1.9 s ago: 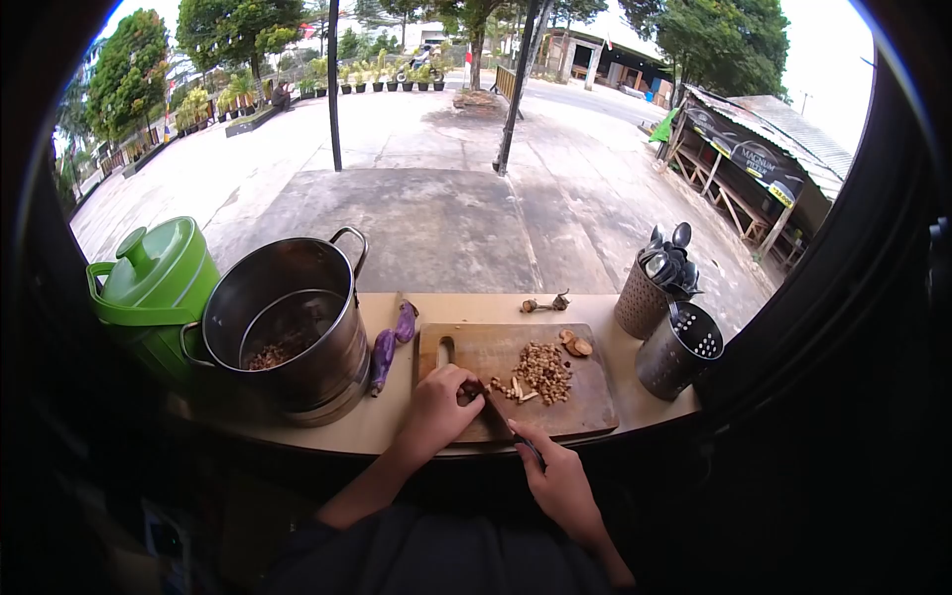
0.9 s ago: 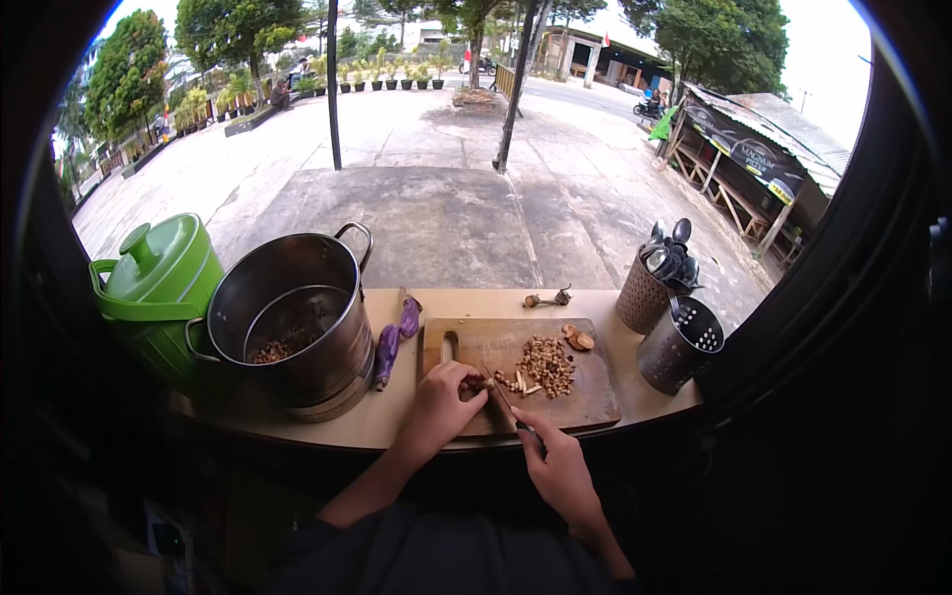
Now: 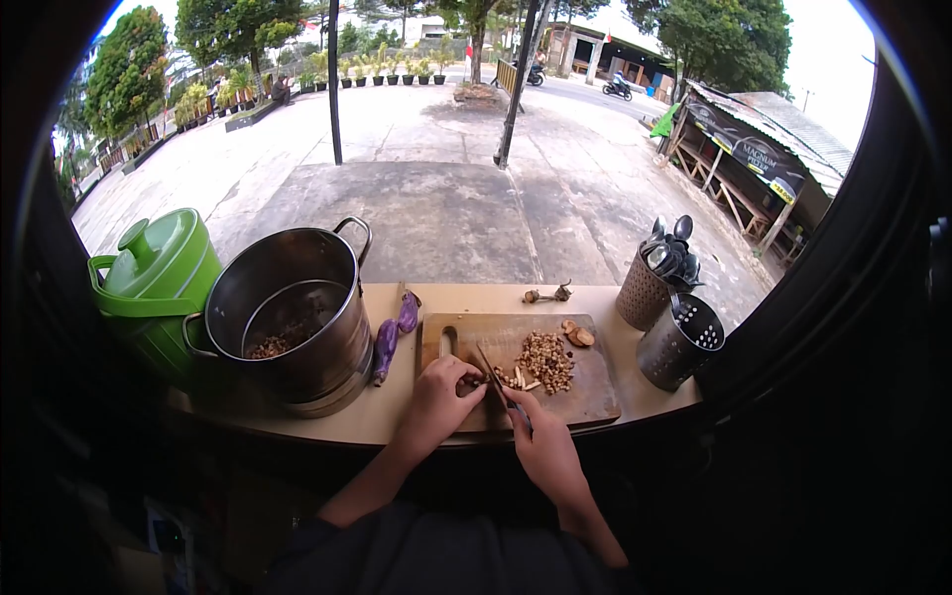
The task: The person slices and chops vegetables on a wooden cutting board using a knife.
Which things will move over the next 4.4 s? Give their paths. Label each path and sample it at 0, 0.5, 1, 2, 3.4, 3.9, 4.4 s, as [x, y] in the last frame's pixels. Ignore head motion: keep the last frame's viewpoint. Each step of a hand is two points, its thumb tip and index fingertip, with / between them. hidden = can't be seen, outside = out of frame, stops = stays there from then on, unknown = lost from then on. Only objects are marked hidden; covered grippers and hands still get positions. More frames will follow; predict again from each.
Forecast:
black-handled kitchen knife: [504, 396] [497, 401] [508, 390] [501, 397] [484, 393] stops
right hand: [510, 410]/[507, 388] [508, 424]/[504, 400] [517, 413]/[516, 391] [508, 424]/[509, 398] [493, 422]/[493, 393] stops

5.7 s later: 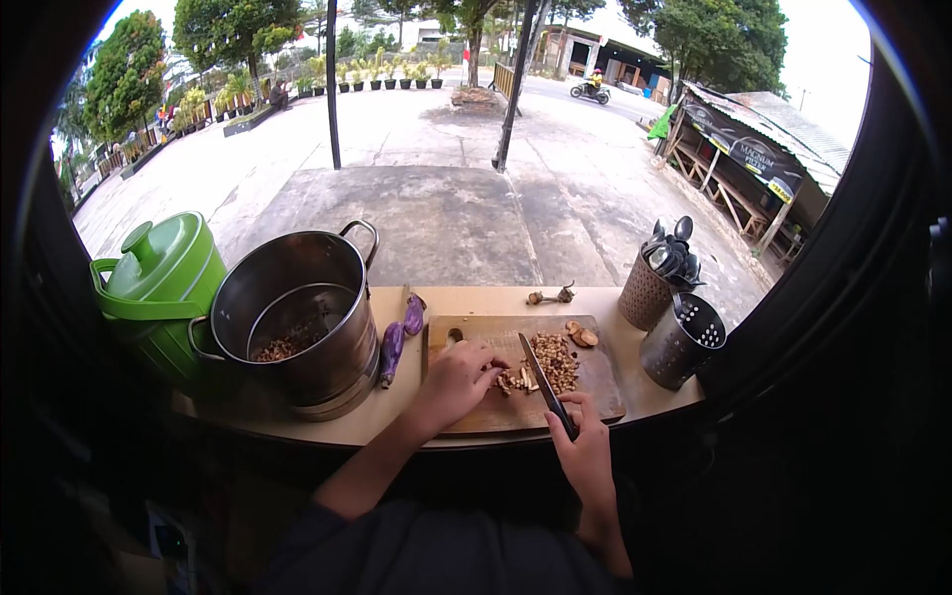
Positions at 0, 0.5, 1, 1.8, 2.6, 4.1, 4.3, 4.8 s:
black-handled kitchen knife: [547, 390] [569, 401] [563, 417] [534, 435] [527, 419] [520, 426] [519, 425] [517, 416]
bunch of brown food strips: hidden hidden [518, 363] [497, 356] [486, 391] [480, 391] stops
left hand: [497, 373]/[500, 365] [516, 374]/[527, 371] [516, 370]/[518, 356] [499, 369]/[496, 357] [492, 402]/[485, 390] stops
right hand: [548, 415]/[562, 401] [571, 432]/[583, 418] [570, 443]/[581, 426] [552, 454]/[558, 432] [538, 444]/[541, 420] [530, 448]/[529, 422] [526, 447]/[526, 422] [525, 437]/[524, 413]

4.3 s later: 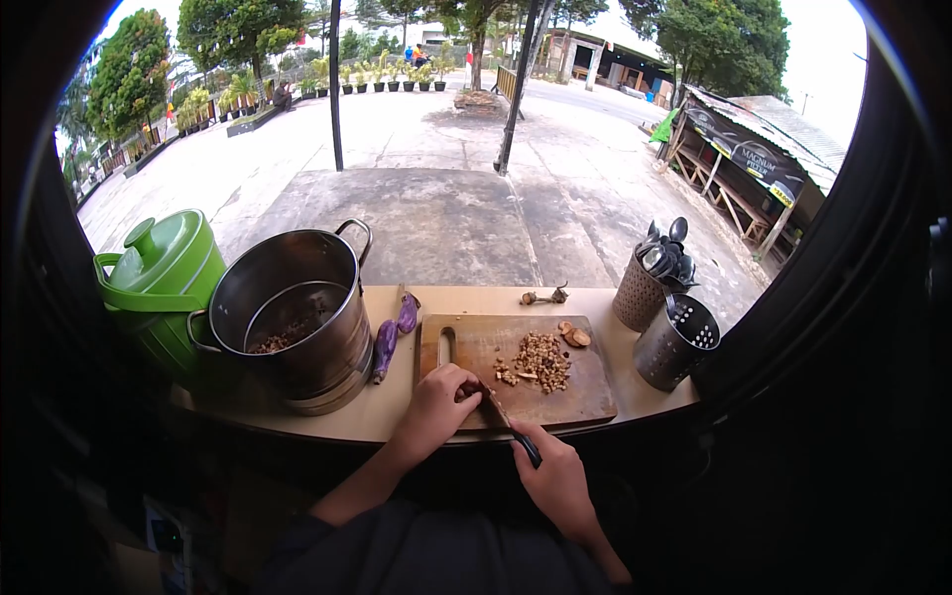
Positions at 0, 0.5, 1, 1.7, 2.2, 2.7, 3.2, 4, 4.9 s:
black-handled kitchen knife: [507, 422] [505, 414] [505, 421] [506, 402] [491, 404] stops
right hand: [515, 445]/[515, 420] [514, 435]/[513, 411] [512, 440]/[512, 415] [512, 428]/[512, 403] [499, 425]/[500, 403] stops

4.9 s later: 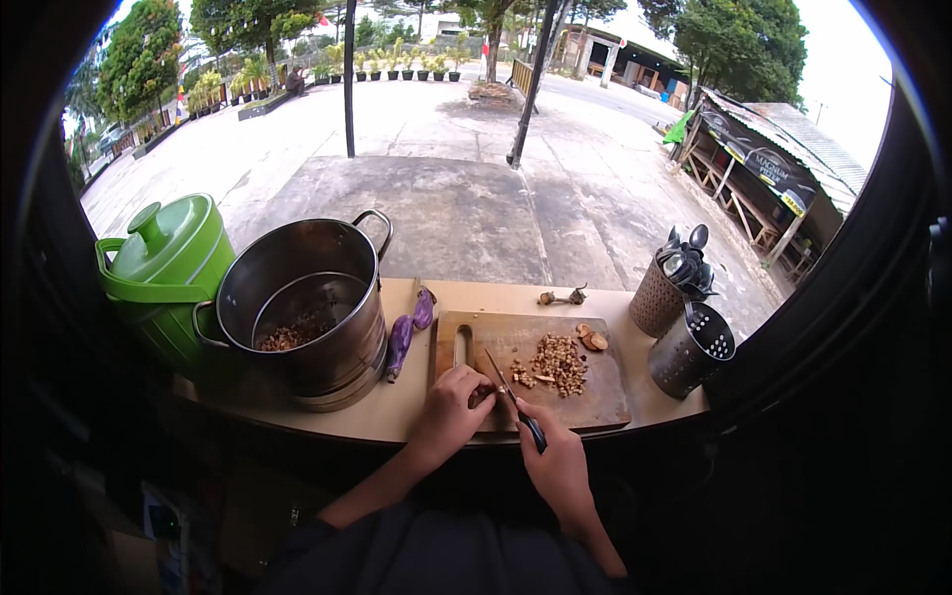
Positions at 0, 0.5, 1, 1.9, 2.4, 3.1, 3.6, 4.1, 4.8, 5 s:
black-handled kitchen knife: [515, 402] [508, 397] [511, 407] [516, 404] [508, 406] [517, 406] [512, 408] [520, 400] [530, 410] [546, 424]
left hand: [492, 395]/[487, 386] [490, 395]/[487, 386] [489, 398]/[485, 386] [489, 395]/[485, 389] [487, 397]/[484, 390] [487, 395]/[484, 386] [486, 395]/[483, 388] [489, 396]/[486, 390] [509, 416]/[526, 393] [508, 405]/[509, 379]
right hand: [519, 428]/[522, 402] [512, 419]/[515, 394] [517, 427]/[519, 404] [521, 429]/[523, 406] [514, 427]/[516, 404] [521, 432]/[525, 407] [518, 430]/[522, 406] [525, 426]/[530, 403] [539, 434]/[560, 422] [555, 445]/[576, 432]

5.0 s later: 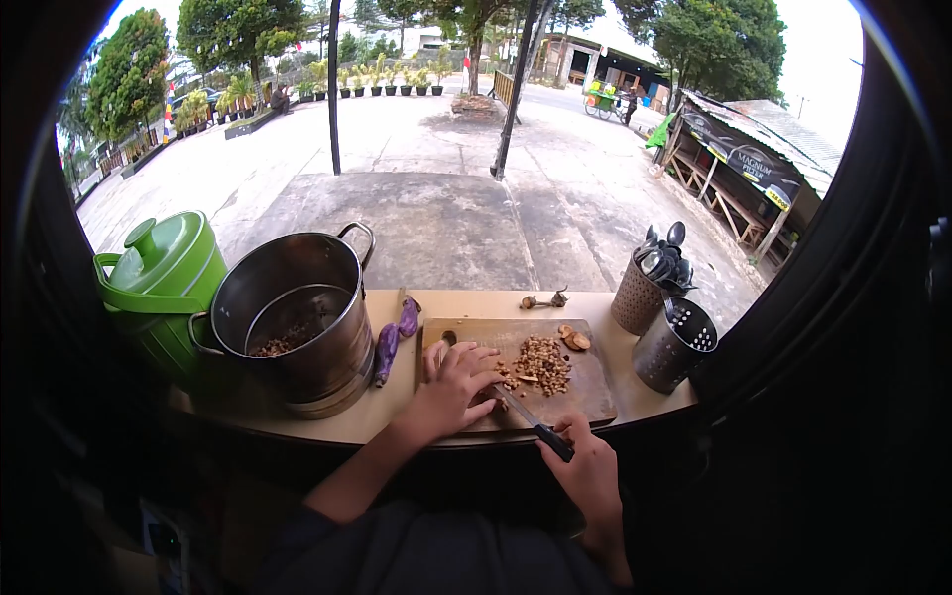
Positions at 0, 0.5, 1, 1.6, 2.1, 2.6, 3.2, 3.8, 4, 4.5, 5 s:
black-handled kitchen knife: [531, 421] [593, 437] [536, 445] [543, 389] [535, 413] [528, 417] [524, 419] [517, 411] [517, 420] [518, 424] [509, 408]
small brown food strips: hidden hidden hidden [492, 359] [489, 383] [479, 381] stops
left hand: [494, 406]/[494, 380] [530, 383]/[529, 370] [517, 365]/[511, 354] [498, 370]/[499, 357] [492, 391]/[489, 379] [483, 387]/[481, 379] stops
right hand: [541, 441]/[561, 428] [588, 452]/[605, 438] [551, 468]/[559, 448] [553, 408]/[563, 398] [548, 437]/[550, 414] [540, 439]/[540, 415] [536, 443]/[537, 420] [530, 435]/[530, 412] [532, 442]/[529, 417] [532, 447]/[532, 426] [520, 430]/[520, 408]

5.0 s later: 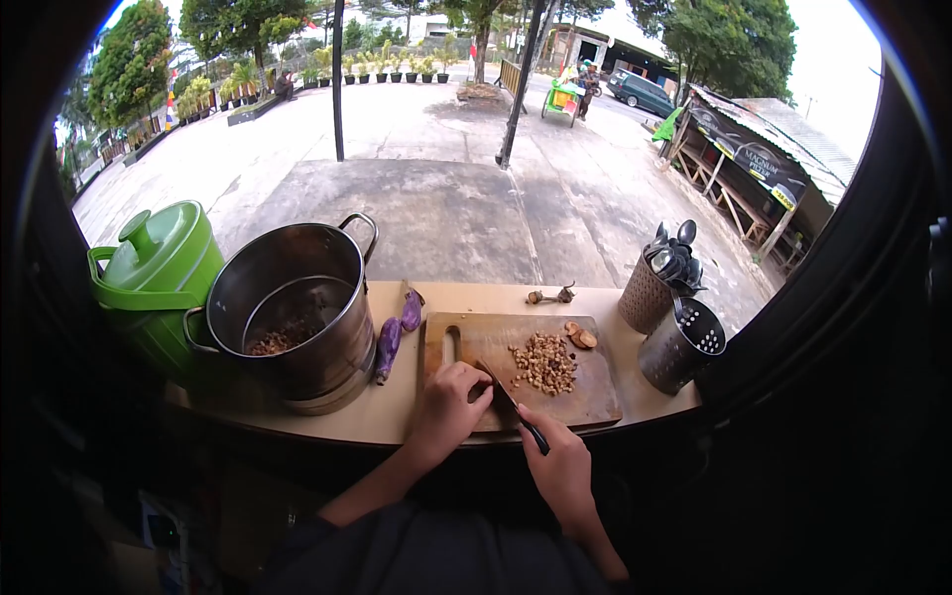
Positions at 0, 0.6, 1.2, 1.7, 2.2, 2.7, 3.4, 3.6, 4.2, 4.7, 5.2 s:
black-handled kitchen knife: [513, 409] [524, 426] [517, 410] [526, 419] [523, 426] [518, 415] [532, 421] [531, 423] [519, 416] stops
right hand: [525, 431]/[525, 409] [537, 448]/[537, 426] [529, 432]/[528, 410] [537, 442]/[538, 417] [534, 447]/[537, 427] [527, 435]/[530, 415] [539, 442]/[544, 421] [539, 445]/[545, 425] [527, 435]/[529, 414] [536, 442]/[541, 422] [529, 439]/[530, 417]

